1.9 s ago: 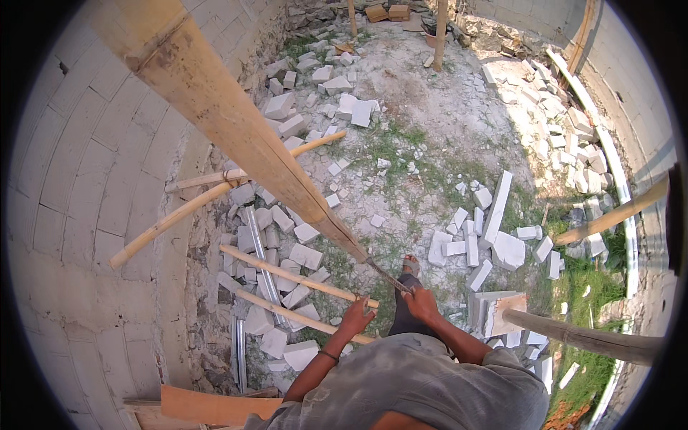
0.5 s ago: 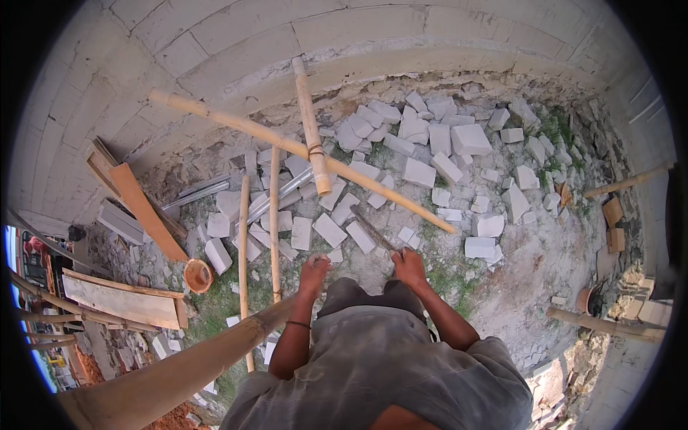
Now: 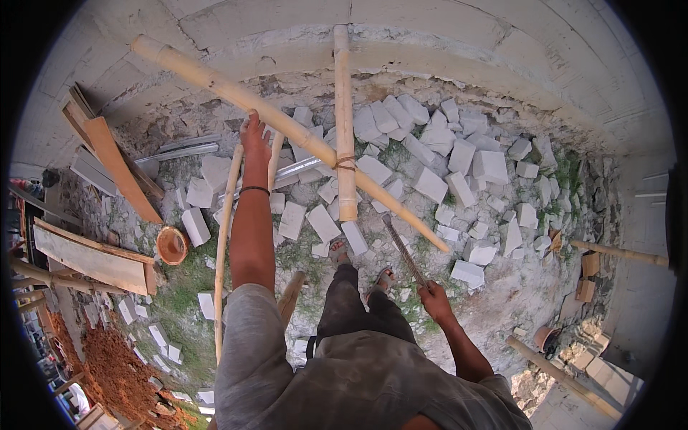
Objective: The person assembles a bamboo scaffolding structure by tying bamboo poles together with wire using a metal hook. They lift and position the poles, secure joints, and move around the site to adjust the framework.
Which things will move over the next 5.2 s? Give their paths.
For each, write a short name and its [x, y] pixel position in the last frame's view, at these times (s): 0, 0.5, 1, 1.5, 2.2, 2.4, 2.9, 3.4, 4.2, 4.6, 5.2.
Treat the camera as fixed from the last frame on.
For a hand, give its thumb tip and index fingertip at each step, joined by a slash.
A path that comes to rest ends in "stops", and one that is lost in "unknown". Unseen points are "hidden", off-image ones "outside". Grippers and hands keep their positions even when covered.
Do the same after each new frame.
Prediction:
hooked metal crowbar: [406, 254] [398, 199] [403, 214] [392, 210] [426, 142] [400, 151] [391, 132] [406, 191] [373, 209] [368, 224] [362, 225]
long thick bamboo pole: [317, 147] [306, 151] [312, 143] [314, 153] [309, 151] [309, 151] [309, 151] [309, 151] [312, 153] [310, 159] [300, 164]
left hand: [253, 112]/[253, 116] [254, 100]/[250, 105] [257, 94]/[261, 92] [267, 90]/[261, 95] [391, 193]/[382, 164] [386, 179]/[376, 172] [386, 159]/[378, 164] [386, 198]/[384, 194] [247, 90]/[250, 91] [237, 101]/[240, 101] [217, 111]/[228, 105]
right hand: [419, 287]/[423, 292] [414, 235]/[419, 242] [419, 248]/[425, 254] [412, 249]/[413, 260] [412, 140]/[405, 155] [404, 130]/[398, 147] [395, 109]/[393, 121] [431, 193]/[416, 178] [400, 231]/[407, 236] [384, 257]/[391, 258] [374, 256]/[375, 255]

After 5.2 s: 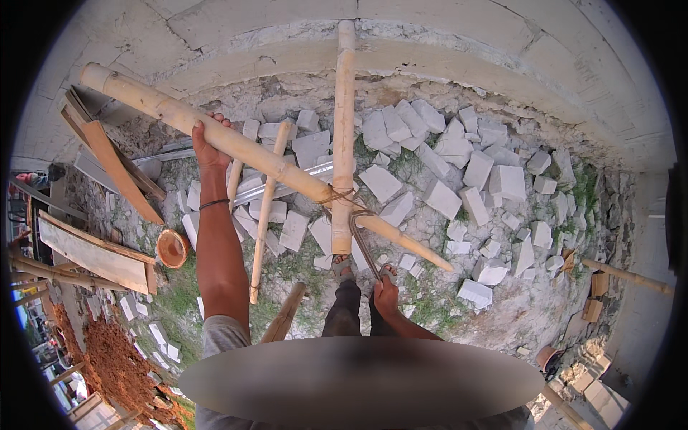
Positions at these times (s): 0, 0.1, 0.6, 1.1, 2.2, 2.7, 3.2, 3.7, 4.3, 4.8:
hooked metal crowbar: [364, 249] [354, 246] [391, 244] [379, 252] [367, 240] [396, 201] [391, 200] [384, 219] [391, 244] [401, 269]
long thick bamboo pole: [298, 180] [295, 182] [300, 183] [313, 177] [309, 172] [298, 180] [295, 173] [281, 174] [291, 183] [298, 192]
left hand: [198, 126]/[212, 117] [195, 127]/[209, 117] [208, 127]/[214, 128] [233, 108]/[229, 113] [233, 117]/[235, 115] [219, 126]/[223, 124] [221, 109]/[229, 109] [225, 106]/[222, 109] [223, 114]/[225, 116] [222, 127]/[228, 127]
right hand: [375, 285]/[377, 283] [361, 280]/[358, 279] [424, 265]/[433, 270] [421, 264]/[425, 258] [369, 283]/[371, 297] [428, 221]/[439, 226] [419, 225]/[425, 228] [412, 248]/[417, 252] [423, 272]/[429, 277] [436, 286]/[446, 284]

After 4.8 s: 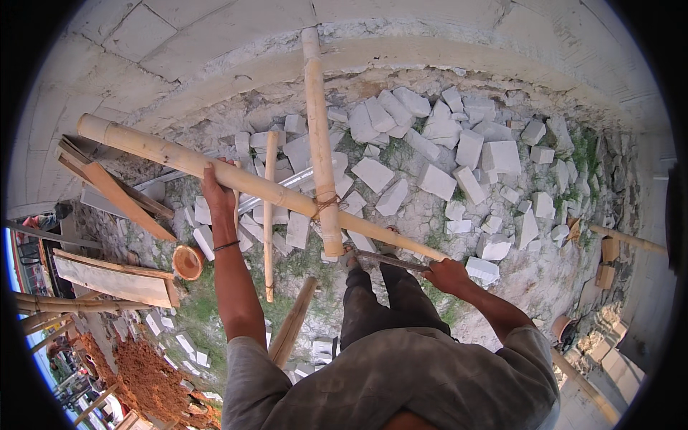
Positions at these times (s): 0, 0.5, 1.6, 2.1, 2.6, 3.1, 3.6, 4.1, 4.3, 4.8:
hooked metal crowbar: [391, 261] [386, 173] [384, 208] [380, 199] [395, 179] [407, 159] [405, 183] [403, 175] [365, 256] [389, 261]
long thick bamboo pole: [290, 200] [293, 184] [296, 186] [293, 187] [290, 185] [295, 193] [289, 197] [290, 197] [288, 213] [280, 225]
left hand: [209, 160]/[215, 156] [226, 138]/[224, 138] [238, 145]/[232, 144] [241, 148]/[235, 146] [245, 146]/[238, 141] [247, 155]/[243, 150] [248, 165]/[239, 160] [246, 164]/[242, 161] [243, 180]/[239, 175] [237, 195]/[232, 192]
right hand: [426, 274]/[436, 271] [398, 224]/[402, 216] [421, 231]/[422, 223] [423, 232]/[423, 221] [422, 225]/[427, 217] [418, 225]/[424, 219] [409, 236]/[417, 231] [408, 235]/[416, 225] [390, 286]/[398, 275] [406, 295]/[413, 285]

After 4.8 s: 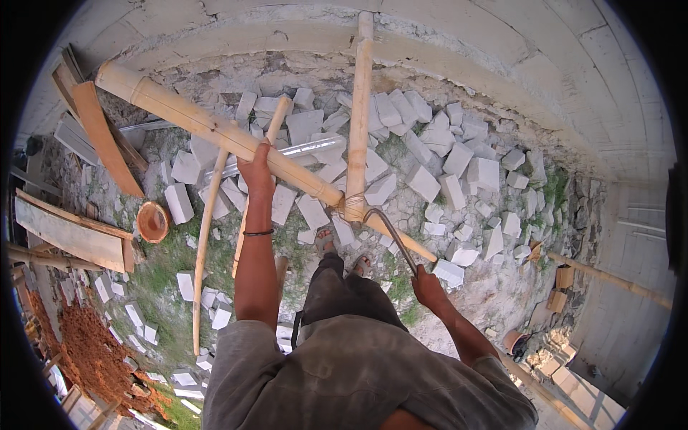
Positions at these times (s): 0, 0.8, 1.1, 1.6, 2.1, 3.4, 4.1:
hooked metal crowbar: [396, 238] [383, 197] [377, 222] [387, 214] [403, 225] [374, 277] [389, 196]
long thick bamboo pole: [304, 180] [307, 182] [297, 170] [303, 175] [310, 181] [300, 198] [305, 199]
left hand: [267, 137]/[259, 134] [262, 144]/[256, 140] [267, 141]/[262, 137] [266, 147]/[266, 143] [261, 148]/[261, 146] [256, 169]/[253, 165] [261, 171]/[254, 165]
right hand: [410, 272]/[416, 264] [397, 253]/[405, 247] [396, 265]/[402, 259] [401, 261]/[408, 255] [410, 270]/[417, 265] [403, 304]/[407, 295] [413, 251]/[415, 244]

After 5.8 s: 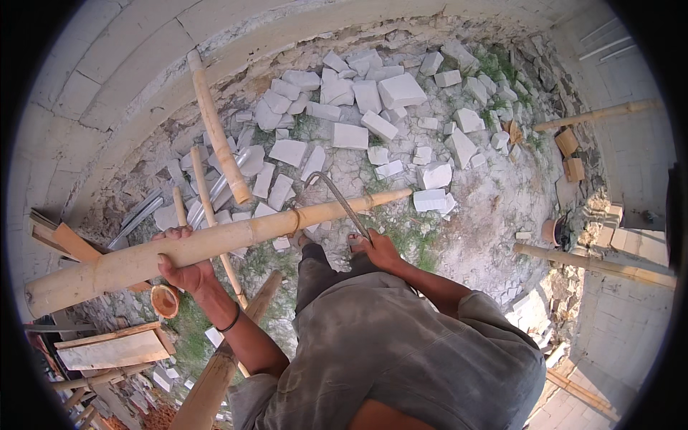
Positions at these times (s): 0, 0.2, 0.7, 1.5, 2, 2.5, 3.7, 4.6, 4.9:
hooked metal crowbar: [343, 201] [391, 191] [431, 203] [415, 188] [397, 200] [392, 221] [329, 241] hidden hidden
long thick bamboo pole: [269, 226] [270, 181] [337, 129] [303, 87] [293, 122] [264, 212] outside [140, 406] [137, 408]
left hand: [162, 259]/[161, 237] [105, 185]/[131, 119] [590, 68]/[527, 17] [417, 167]/[386, 125] [434, 111]/[420, 96] unknown
right hand: [362, 239]/[369, 238] [398, 237]/[401, 235] [423, 242]/[429, 238] [405, 226]/[408, 218] [396, 232]/[398, 243] [391, 233]/[396, 243] [341, 245]/[354, 245] [294, 313]/[300, 310] [279, 332]/[284, 327]

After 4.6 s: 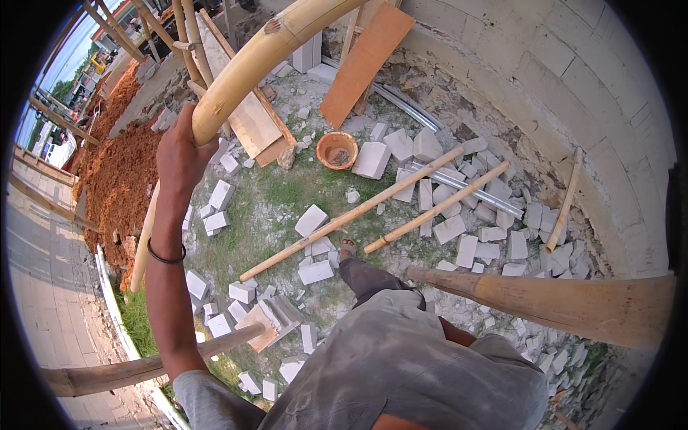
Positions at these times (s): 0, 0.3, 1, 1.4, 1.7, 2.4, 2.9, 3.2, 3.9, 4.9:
hooked metal crowbar: hidden hidden [398, 259] [389, 255] [382, 201] [344, 147] [339, 136] [339, 136] [339, 136] hidden
long thick bamboo pole: [206, 120] [194, 115] [307, 39] [345, 44] [372, 69] [337, 82] stops
long bamboo pole: [349, 215] [349, 215] [349, 215] [349, 215] [349, 215] [349, 215] [349, 215] [361, 218] [406, 145] [440, 39]
left hand: [213, 135]/[202, 112] [175, 95]/[185, 73] [319, 9]/[321, 6] [358, 39]/[361, 37] [370, 49]/[378, 52] [340, 95]/[354, 89] [305, 164]/[304, 154] [298, 170]/[296, 157] [316, 166]/[314, 158] outside/[467, 17]
right hand: [420, 312]/[427, 317] [392, 304]/[398, 306] [383, 271]/[384, 284] [373, 267]/[368, 276] [361, 221]/[356, 233] [323, 150]/[319, 149] [346, 201]/[347, 212] [353, 215]/[363, 224] [399, 137]/[415, 147] [341, 91]/[397, 125]

